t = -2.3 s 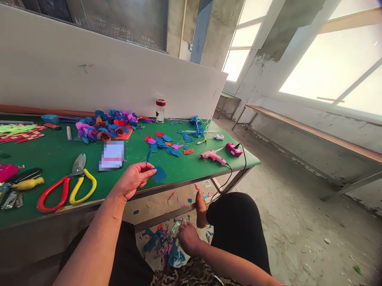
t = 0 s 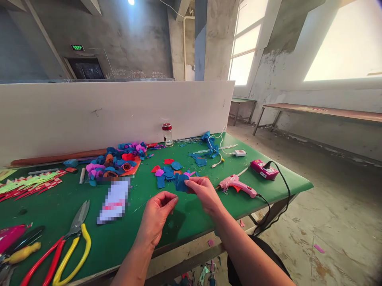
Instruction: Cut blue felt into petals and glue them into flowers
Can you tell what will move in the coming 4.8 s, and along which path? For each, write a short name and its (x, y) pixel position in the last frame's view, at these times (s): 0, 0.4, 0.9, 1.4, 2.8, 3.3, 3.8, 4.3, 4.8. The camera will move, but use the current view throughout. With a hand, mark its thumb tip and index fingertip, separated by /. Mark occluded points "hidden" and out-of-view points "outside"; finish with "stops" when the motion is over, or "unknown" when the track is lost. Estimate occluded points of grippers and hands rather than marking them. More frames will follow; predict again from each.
blue felt flower bud on a thin stem: (177, 182) (177, 182) (177, 182) (178, 183) (173, 182) (174, 180) (168, 187) stops
blue felt petal: (183, 184) (183, 184) (183, 184) (182, 183) (178, 181) (179, 180) (172, 187) stops
left hand: (181, 198)/(177, 201) (183, 199)/(178, 201) (183, 200)/(179, 202) (183, 199)/(180, 202) (180, 196)/(176, 200) (173, 195)/(172, 191) (169, 195)/(171, 195) (170, 195)/(171, 194) (169, 193)/(169, 193)
right hand: (185, 180)/(188, 190) (185, 181)/(185, 190) (184, 181)/(187, 190) (184, 181)/(186, 190) (177, 185)/(175, 187) (174, 191)/(177, 181) (171, 198)/(175, 184) (169, 200)/(176, 191) (167, 201)/(173, 194)

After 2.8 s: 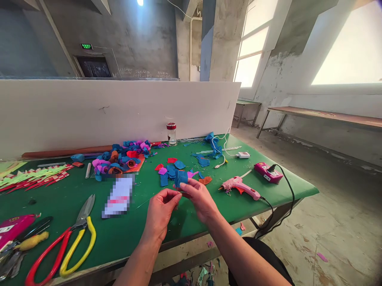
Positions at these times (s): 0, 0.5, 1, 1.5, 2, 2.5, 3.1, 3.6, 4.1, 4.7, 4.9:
blue felt flower bud on a thin stem: (177, 180) (179, 178) (173, 184) (172, 184) (171, 184) (171, 183) (169, 186) (169, 184) (165, 184) stops
blue felt petal: (183, 179) (184, 178) (176, 184) (176, 185) (176, 186) (175, 187) (173, 186) (174, 186) (169, 185) stops
left hand: (184, 194)/(180, 198) (177, 192)/(176, 189) (173, 192)/(175, 193) (174, 192)/(175, 191) (173, 190)/(173, 190) (171, 187)/(173, 191) (161, 187)/(164, 186) (173, 191)/(172, 193) (168, 188)/(169, 196) (171, 192)/(170, 200) (170, 193)/(168, 199)
right hand: (182, 183)/(179, 185) (179, 188)/(181, 179) (175, 195)/(179, 182) (174, 197)/(180, 189) (172, 198)/(177, 192) (173, 192)/(176, 195) (173, 194)/(177, 197) (173, 194)/(177, 196) (170, 195)/(172, 199) (170, 197)/(171, 202) (170, 198)/(170, 202)

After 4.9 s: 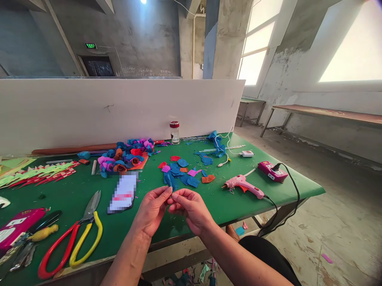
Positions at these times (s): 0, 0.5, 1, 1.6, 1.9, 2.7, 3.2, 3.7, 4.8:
blue felt flower bud on a thin stem: (169, 181) (168, 181) (167, 182) (170, 191) (173, 195) (164, 192) (156, 197) stops
left hand: (174, 189)/(172, 195) (173, 190)/(170, 198) (174, 191)/(167, 194) (170, 204)/(170, 183) (172, 206)/(173, 195) (166, 204)/(162, 199) (162, 208)/(160, 211) (156, 222)/(163, 199) (163, 208)/(164, 216)
right hand: (174, 194)/(174, 198) (173, 195)/(173, 199) (169, 201)/(171, 201) (170, 205)/(172, 206) (169, 208)/(174, 210) (163, 211)/(166, 210) (158, 219)/(163, 215) (159, 223)/(161, 220) (160, 220)/(163, 220)

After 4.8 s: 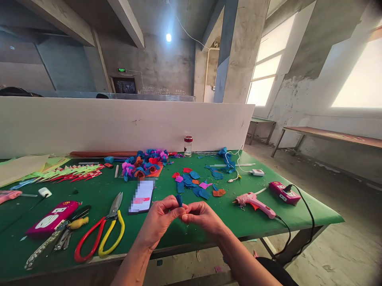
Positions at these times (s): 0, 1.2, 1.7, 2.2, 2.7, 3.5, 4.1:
blue felt flower bud on a thin stem: (180, 200) (184, 201) (190, 207) (225, 267) outside (195, 167) (182, 174)
left hand: (186, 208)/(185, 216) (187, 210)/(183, 218) (191, 218)/(189, 217) (226, 284)/(219, 274) outside (200, 178)/(196, 178) (183, 183)/(184, 183)
right hand: (183, 218)/(183, 220) (184, 219)/(182, 217) (207, 201)/(203, 201) outside/(219, 272) outside (225, 190)/(221, 190) (205, 184)/(202, 185)

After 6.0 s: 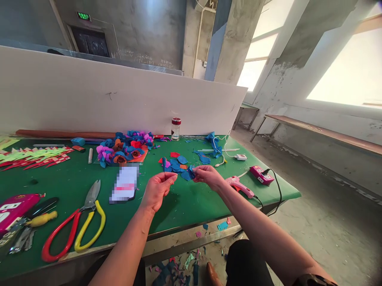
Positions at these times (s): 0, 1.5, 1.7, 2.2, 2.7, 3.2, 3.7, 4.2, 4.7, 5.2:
blue felt flower bud on a thin stem: (164, 164) (178, 172) (178, 173) (178, 172) (185, 179) (181, 177) (177, 173) (175, 171) (183, 175) (172, 168)
blue felt petal: (191, 172) (185, 185) (185, 186) (185, 185) (187, 194) (193, 190) (194, 192) (192, 187) (194, 189) (184, 182)
left hand: (177, 177)/(176, 177) (185, 183)/(178, 186) (186, 183)/(179, 186) (185, 183)/(178, 186) (189, 192)/(181, 196) (187, 190)/(184, 191) (186, 186)/(182, 188) (183, 180)/(179, 185) (192, 188)/(189, 185) (184, 181)/(178, 182)
right hand: (193, 169)/(192, 175) (204, 238)/(203, 241) unknown

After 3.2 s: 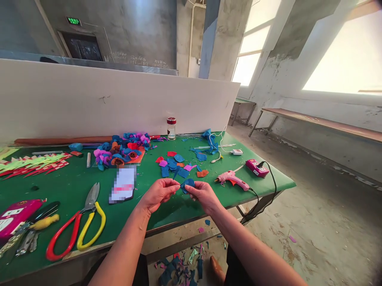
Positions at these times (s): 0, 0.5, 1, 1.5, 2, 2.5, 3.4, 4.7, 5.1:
blue felt flower bud on a thin stem: (175, 174) (171, 171) (169, 169) (177, 173) (166, 166) (167, 166) (168, 167) (160, 166) (163, 166)
blue felt petal: (188, 186) (189, 188) (188, 183) (188, 185) (179, 179) (179, 178) (181, 181) (182, 176) (179, 180)
left hand: (181, 187)/(179, 188) (181, 183)/(177, 185) (177, 177)/(175, 182) (186, 184)/(184, 181) (178, 178)/(173, 180) (177, 179)/(173, 180) (178, 180)/(174, 180) (171, 181)/(165, 179) (176, 178)/(174, 177)
right hand: (186, 186)/(187, 191) (189, 184)/(189, 186) (192, 188)/(190, 184) (190, 185)/(192, 187) (202, 209)/(199, 215) (209, 227)/(206, 239) (188, 268)/(194, 272) (184, 174)/(185, 170) (180, 178)/(184, 180)

